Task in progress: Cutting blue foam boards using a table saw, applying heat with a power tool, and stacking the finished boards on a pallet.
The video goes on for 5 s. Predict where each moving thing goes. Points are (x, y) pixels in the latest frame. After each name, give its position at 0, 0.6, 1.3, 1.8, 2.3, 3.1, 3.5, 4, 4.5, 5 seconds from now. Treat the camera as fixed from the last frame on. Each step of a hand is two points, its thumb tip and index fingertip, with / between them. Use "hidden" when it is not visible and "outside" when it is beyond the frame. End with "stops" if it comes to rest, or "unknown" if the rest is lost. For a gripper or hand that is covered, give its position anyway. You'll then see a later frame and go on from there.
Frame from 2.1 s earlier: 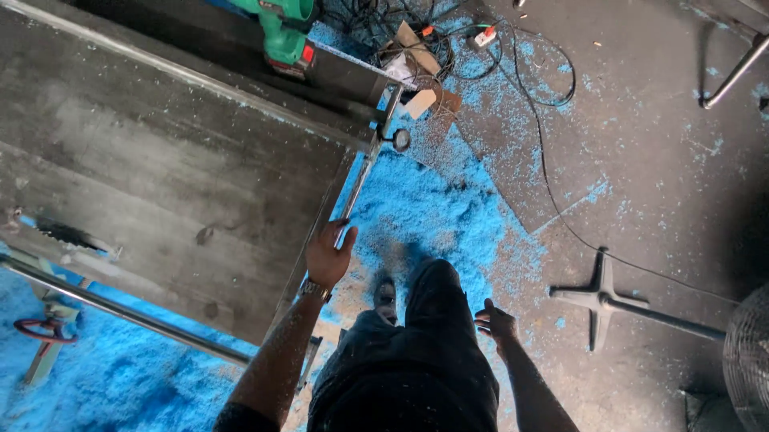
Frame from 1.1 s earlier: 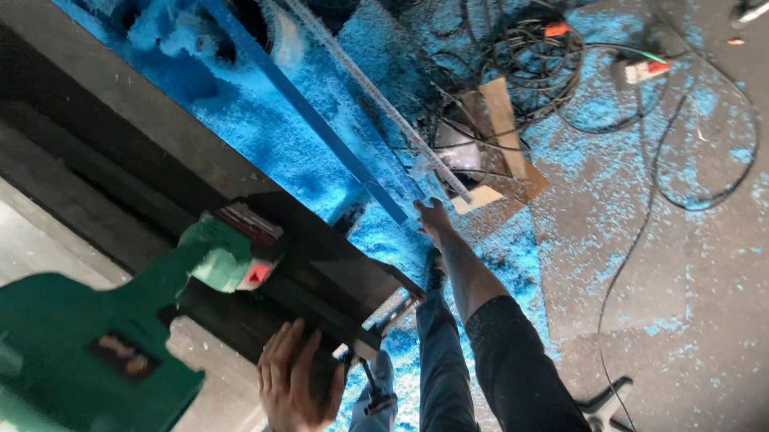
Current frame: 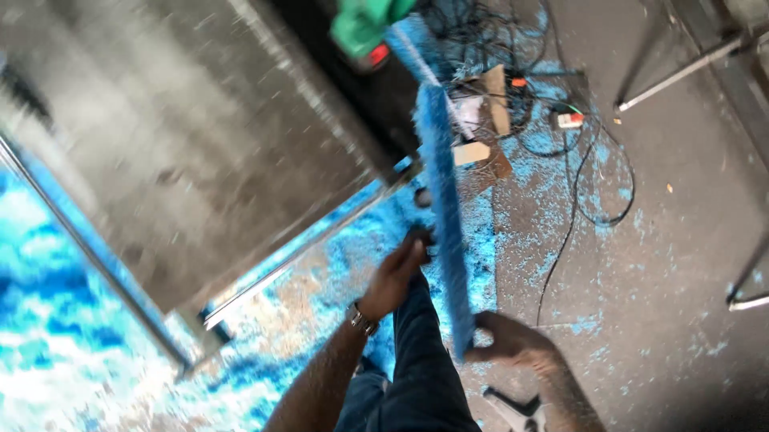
blue foam stick: (445, 222) outside outside (46, 248) outside outside (32, 92) (31, 61) outside (33, 25)
left hand: (418, 246)/(420, 233) (181, 347)/(199, 352) outside/(5, 405) (27, 345)/(43, 344) outside (35, 261)/(50, 263) (56, 215)/(69, 217) (4, 147)/(20, 148) (23, 143)/(34, 145) (36, 147)/(42, 148)
right hand: (458, 357)/(457, 347) (207, 418)/(250, 415) (120, 343)/(137, 357) (152, 234)/(155, 242) (29, 296)/(49, 299) (33, 224)/(44, 226) (107, 113)/(113, 115) (105, 87)/(110, 91) (78, 105)/(80, 109) (81, 49)/(94, 56)

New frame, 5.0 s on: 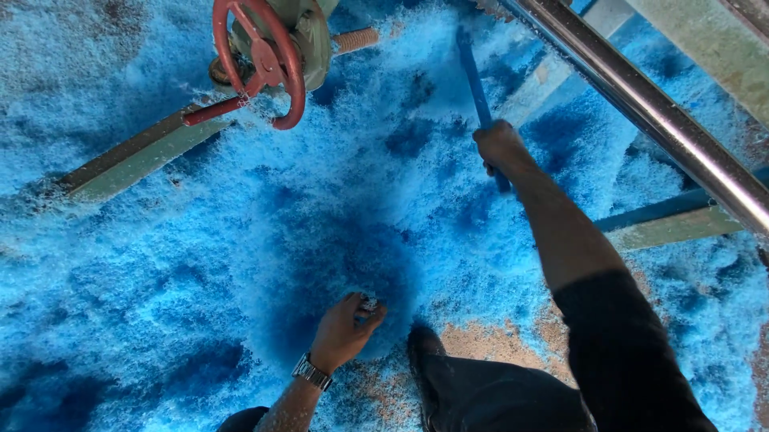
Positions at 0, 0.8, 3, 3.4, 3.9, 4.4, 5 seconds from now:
blue foam stick: (483, 112) (438, 201) (499, 280) (461, 255) (393, 283) (454, 242) (416, 200)
left hand: (386, 312)/(372, 314) (385, 292)/(371, 289) (204, 335)/(199, 316) (108, 342)/(46, 334) (315, 288)/(309, 259) (170, 347)/(159, 309) (287, 347)/(255, 323)
right hand: (469, 146)/(476, 154) (428, 209)/(431, 203) (500, 312)/(508, 316) (451, 253)/(453, 255) (421, 312)/(421, 287) (452, 245)/(457, 248) (422, 226)/(424, 224)

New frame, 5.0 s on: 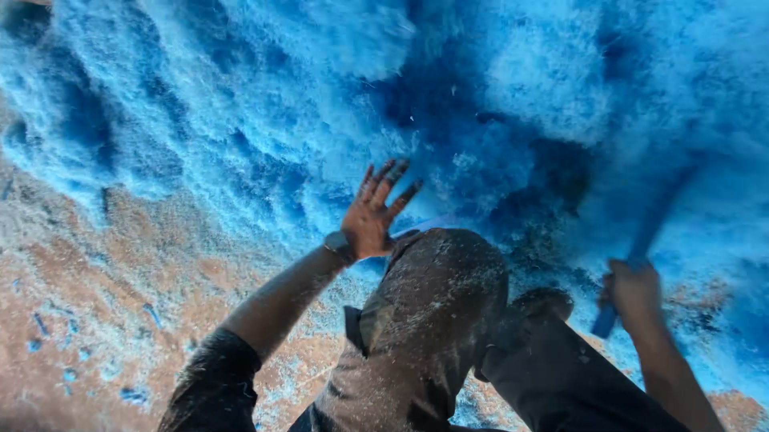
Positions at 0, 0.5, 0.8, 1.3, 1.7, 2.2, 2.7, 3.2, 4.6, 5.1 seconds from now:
blue foam stick: (643, 246) (519, 214) (650, 233) (615, 227) (595, 223) (606, 245) outside outside (697, 119) (675, 271)
left hand: (416, 215)/(424, 173) (270, 157)/(268, 148) (245, 125)/(227, 102) (301, 181)/(290, 164) (243, 196)/(225, 168) (337, 137)/(320, 110) (350, 157)/(346, 124) (497, 170)/(500, 132) (520, 174)/(509, 163) (516, 173)/(505, 161)
right hand: (611, 268)/(613, 269) (519, 243)/(534, 240) (626, 246)/(635, 266) unknown

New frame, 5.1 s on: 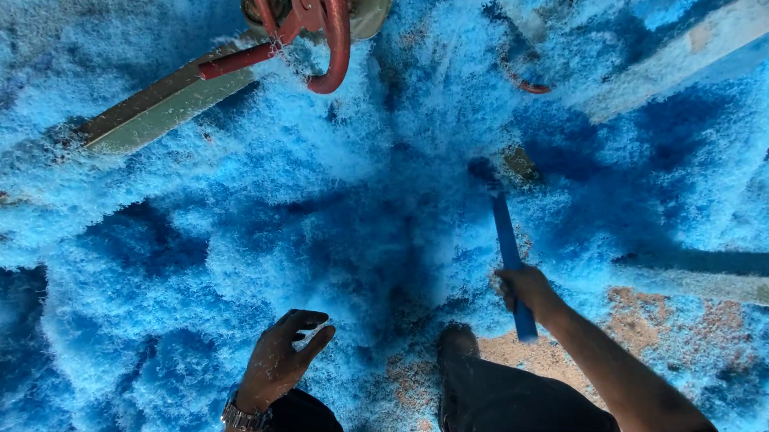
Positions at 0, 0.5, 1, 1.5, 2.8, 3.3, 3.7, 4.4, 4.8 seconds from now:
blue foam stick: (511, 258) (473, 272) (516, 244) hidden (561, 76) (507, 171) (571, 40) (522, 76) (619, 206)
left hand: (331, 334)/(324, 323) (323, 335)/(314, 323) (373, 301)/(376, 260) (293, 259)/(285, 247) (384, 329)/(381, 297) (375, 330)/(365, 319) (378, 336)/(366, 322) (388, 334)/(375, 319) (389, 336)/(378, 318)
right hand: (494, 267)/(498, 274) (482, 288)/(483, 280) (505, 265)/(505, 265) (395, 318)/(398, 321) (552, 94)/(536, 121) (505, 170)/(491, 196) (585, 25)/(556, 43) (539, 80)/(507, 93) (617, 207)/(589, 219)

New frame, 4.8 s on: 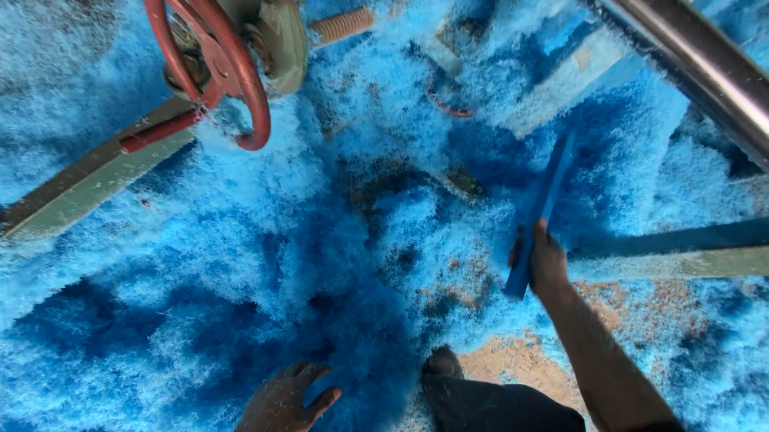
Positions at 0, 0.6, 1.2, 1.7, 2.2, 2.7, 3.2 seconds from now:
blue foam stick: (541, 214) (643, 92) (564, 149) (504, 193) (520, 217) (460, 120) (449, 131)
left hand: (337, 396)/(328, 376) (338, 397)/(328, 376) (343, 397)/(332, 377) (351, 392)/(342, 369) (338, 384)/(328, 368) (348, 373)/(339, 363) (331, 378)/(325, 366)
right hand: (538, 215)/(518, 229) (633, 102)/(647, 106) (610, 98)/(628, 122) (531, 170)/(516, 183) (543, 200)/(520, 211) (460, 151)/(451, 177) (445, 125)/(436, 149)

